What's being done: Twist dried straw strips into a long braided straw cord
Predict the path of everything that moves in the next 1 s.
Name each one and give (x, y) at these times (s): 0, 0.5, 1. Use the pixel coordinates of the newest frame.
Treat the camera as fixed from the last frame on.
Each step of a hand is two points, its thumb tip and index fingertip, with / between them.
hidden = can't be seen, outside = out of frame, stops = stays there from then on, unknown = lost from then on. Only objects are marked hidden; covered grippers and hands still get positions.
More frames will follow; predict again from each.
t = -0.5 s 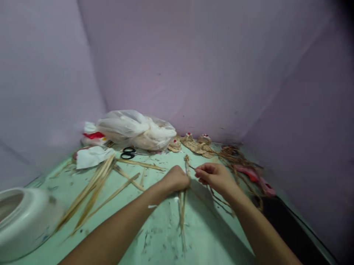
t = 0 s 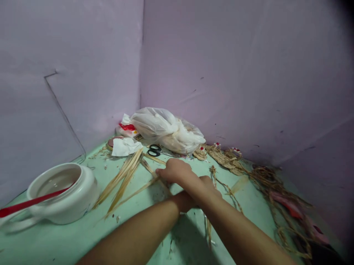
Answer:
long dried straw strip: (133, 195) (257, 195) (255, 247)
right hand: (159, 171)/(167, 173) (231, 148)/(232, 152) (222, 198)/(222, 202)

